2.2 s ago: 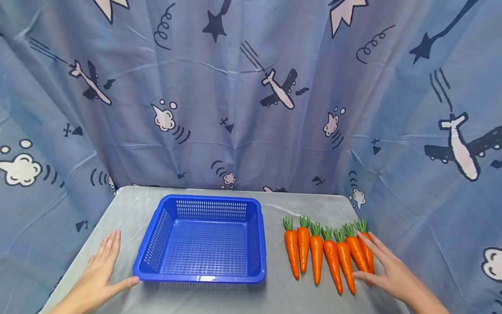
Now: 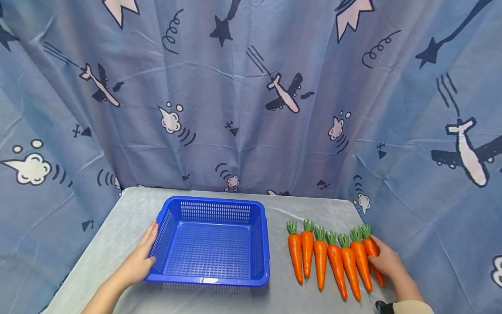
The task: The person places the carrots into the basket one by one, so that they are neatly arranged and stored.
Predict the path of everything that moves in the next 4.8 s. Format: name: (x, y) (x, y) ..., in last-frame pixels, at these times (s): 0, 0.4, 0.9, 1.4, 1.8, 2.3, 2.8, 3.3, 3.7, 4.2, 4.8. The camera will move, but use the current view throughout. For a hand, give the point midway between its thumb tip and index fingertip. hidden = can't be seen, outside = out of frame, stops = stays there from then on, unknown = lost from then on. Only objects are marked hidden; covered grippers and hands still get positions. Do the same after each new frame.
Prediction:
orange carrot with green top: (373, 256) (378, 254) (362, 241) (338, 233) (321, 228) (304, 222) (288, 220) (272, 218) (258, 218) (241, 220) (220, 222)
right hand: (378, 245) (381, 243) (369, 230) (345, 220) (328, 216) (310, 209) (294, 206) (277, 203) (263, 203) (248, 205) (227, 210)

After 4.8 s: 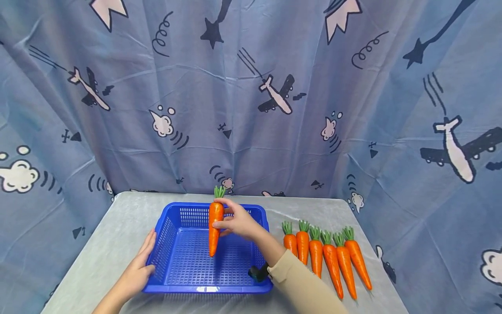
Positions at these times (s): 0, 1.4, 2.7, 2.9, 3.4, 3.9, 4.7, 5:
orange carrot with green top: (215, 225) (181, 245) (177, 257) stops
right hand: (222, 212) (188, 231) (186, 238) (192, 234) (205, 223) (224, 215) (263, 213) (274, 216)

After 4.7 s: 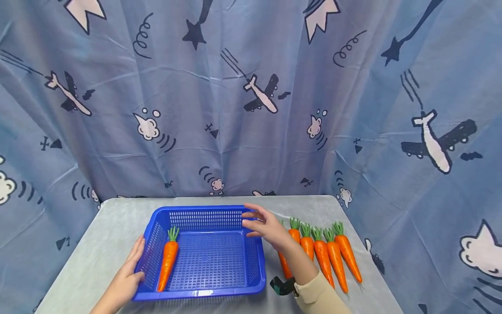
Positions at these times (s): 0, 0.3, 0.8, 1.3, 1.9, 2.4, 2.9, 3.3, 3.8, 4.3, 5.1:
orange carrot with green top: (347, 255) (347, 255) (347, 255) (347, 255) (347, 255) (347, 255) (347, 255) (346, 254) (345, 253) (340, 238) (306, 227)
right hand: (252, 212) (264, 216) (284, 219) (307, 221) (327, 223) (344, 230) (353, 237) (352, 242) (352, 240) (350, 226) (317, 211)

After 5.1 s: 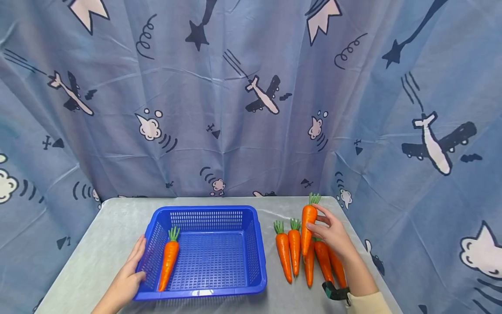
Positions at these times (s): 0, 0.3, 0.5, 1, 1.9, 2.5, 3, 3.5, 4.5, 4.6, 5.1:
orange carrot with green top: (307, 227) (298, 224) (292, 223) (274, 224) (242, 228) (228, 227) (210, 230) (195, 239) (187, 254) (186, 254) (185, 259)
right hand: (318, 212) (308, 210) (302, 209) (283, 209) (250, 213) (236, 212) (218, 216) (202, 226) (193, 242) (193, 243) (192, 248)

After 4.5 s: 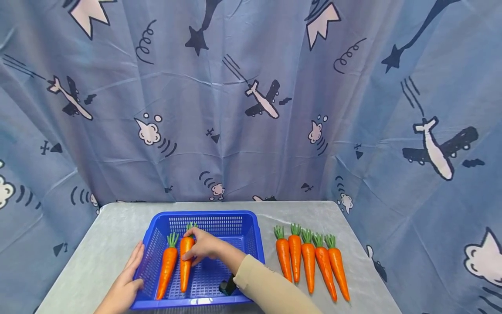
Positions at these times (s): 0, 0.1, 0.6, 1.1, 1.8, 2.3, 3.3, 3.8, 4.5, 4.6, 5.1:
right hand: (192, 248) (192, 248) (191, 254) (191, 255) (206, 237) (225, 230) (278, 231) (303, 236) (330, 240) (333, 242) (343, 249)

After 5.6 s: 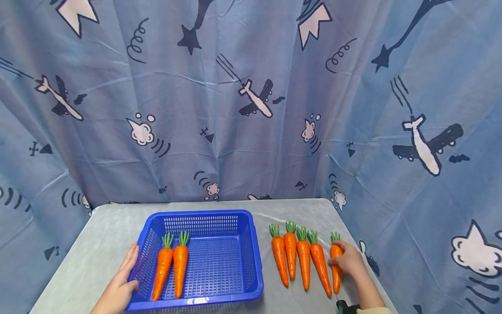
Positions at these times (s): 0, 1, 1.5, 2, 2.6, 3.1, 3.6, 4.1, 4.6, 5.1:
orange carrot with green top: (336, 264) (298, 237) (277, 230) (254, 228) (227, 230) (204, 239) (195, 249) (196, 263) (194, 266) (194, 268)
right hand: (339, 250) (302, 219) (281, 212) (259, 211) (232, 214) (209, 226) (201, 237) (201, 252) (201, 253) (207, 241)

